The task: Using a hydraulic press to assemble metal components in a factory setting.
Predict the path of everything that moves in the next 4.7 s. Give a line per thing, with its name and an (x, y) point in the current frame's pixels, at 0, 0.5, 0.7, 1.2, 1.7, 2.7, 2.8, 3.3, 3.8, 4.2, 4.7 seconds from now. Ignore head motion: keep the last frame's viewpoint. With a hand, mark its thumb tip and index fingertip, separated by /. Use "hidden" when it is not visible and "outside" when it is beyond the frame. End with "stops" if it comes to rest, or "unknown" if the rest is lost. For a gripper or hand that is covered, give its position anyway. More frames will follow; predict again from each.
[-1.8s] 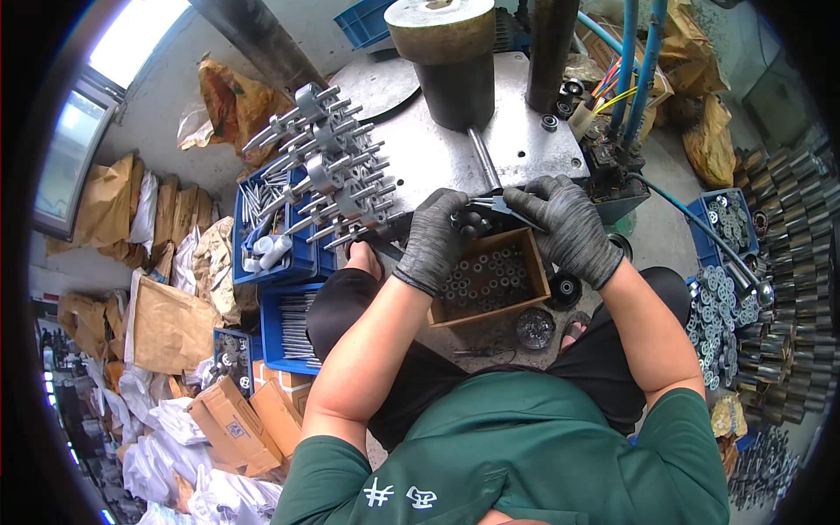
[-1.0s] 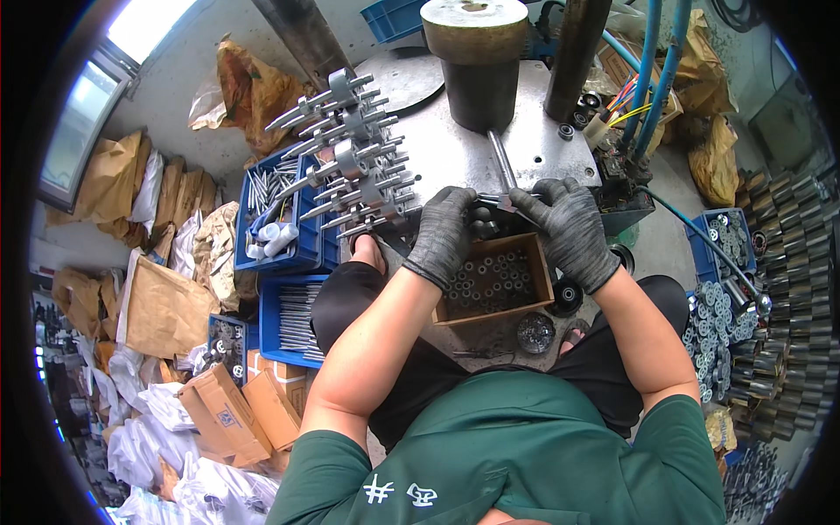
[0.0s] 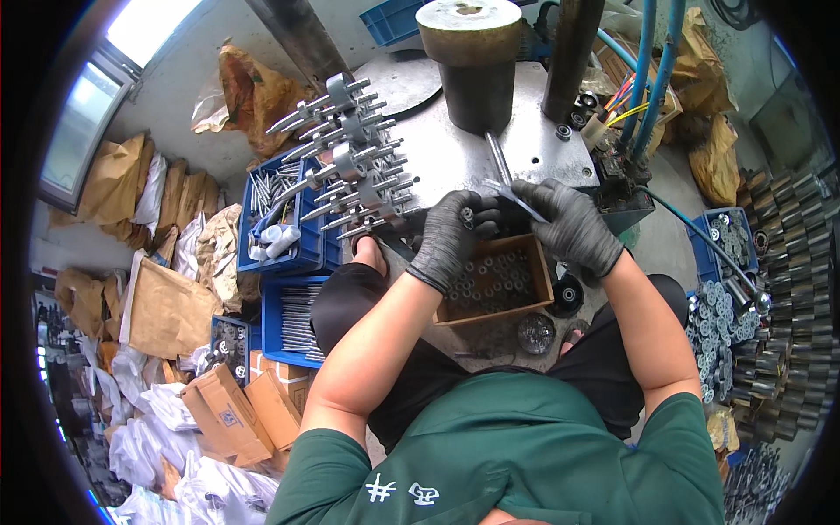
bent-nose metal pliers: (512, 197) (434, 177) (440, 175) (418, 180) (429, 179) (436, 175) (442, 149) (407, 131) (468, 129) (553, 198) (521, 215)
left hand: (476, 205)/(479, 198) (502, 218)/(515, 212) (504, 215)/(518, 217) (503, 218)/(513, 217) (494, 215)/(505, 209) (486, 220)/(500, 218) (490, 218)/(504, 217) (534, 228)/(534, 225) (523, 224)/(526, 223) (480, 197)/(484, 199) (472, 199)/(476, 203)
right hand: (535, 222)/(513, 183) (440, 207)/(432, 172) (444, 204)/(431, 170) (435, 203)/(419, 168) (432, 206)/(420, 171) (418, 206)/(420, 178) (414, 183)/(425, 166) (387, 157)/(402, 142) (450, 156)/(451, 146) (547, 235)/(554, 183) (544, 232)/(532, 201)

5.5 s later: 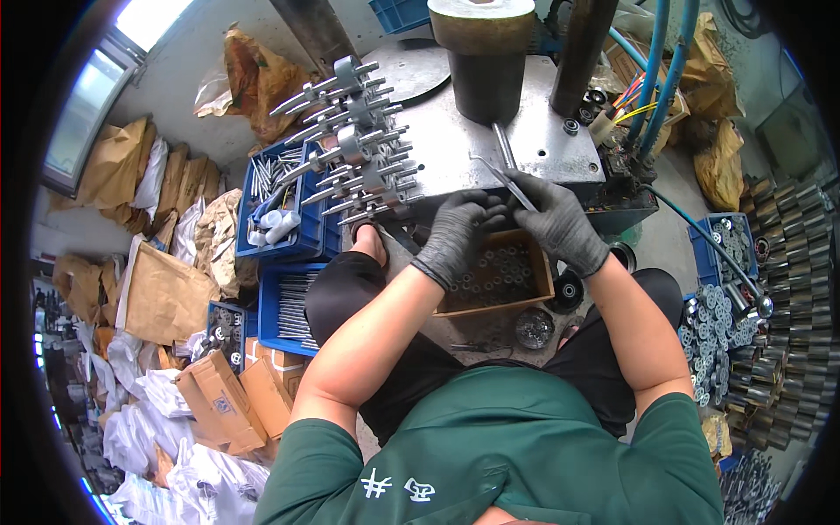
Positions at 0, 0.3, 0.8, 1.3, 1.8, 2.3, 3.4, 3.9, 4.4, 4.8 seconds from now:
bent-nose metal pliers: (507, 182) (445, 197) (454, 205) (438, 182) (436, 174) (432, 182) (523, 171) (525, 201) (529, 194) (549, 186)
left hand: (481, 202)/(488, 199) (485, 202)/(504, 203) (489, 214)/(505, 219) (511, 238)/(518, 242) (511, 250)/(516, 244) (500, 242)/(507, 240) (500, 220)/(504, 218) (508, 208)/(515, 212) stops
right hand: (522, 218)/(503, 184) (452, 227)/(439, 189) (470, 235)/(457, 201) (442, 207)/(433, 180) (452, 198)/(434, 175) (429, 205)/(419, 179) (506, 195)/(506, 177) (526, 218)/(526, 199) (525, 222)/(526, 202) (534, 215)/(536, 198)

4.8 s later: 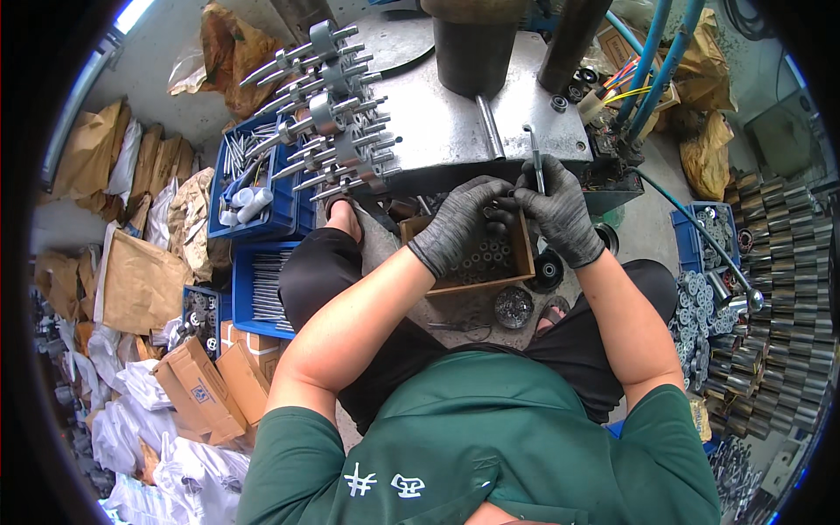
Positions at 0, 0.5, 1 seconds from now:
bent-nose metal pliers: (537, 163) (520, 170) (502, 186)
small round metal bushing: hidden (466, 194) (466, 175)
left hand: (498, 185)/(507, 188) (478, 175)/(477, 171) (459, 172)/(459, 170)
right hand: (519, 191)/(522, 174) (520, 211)/(525, 159) (531, 207)/(510, 173)

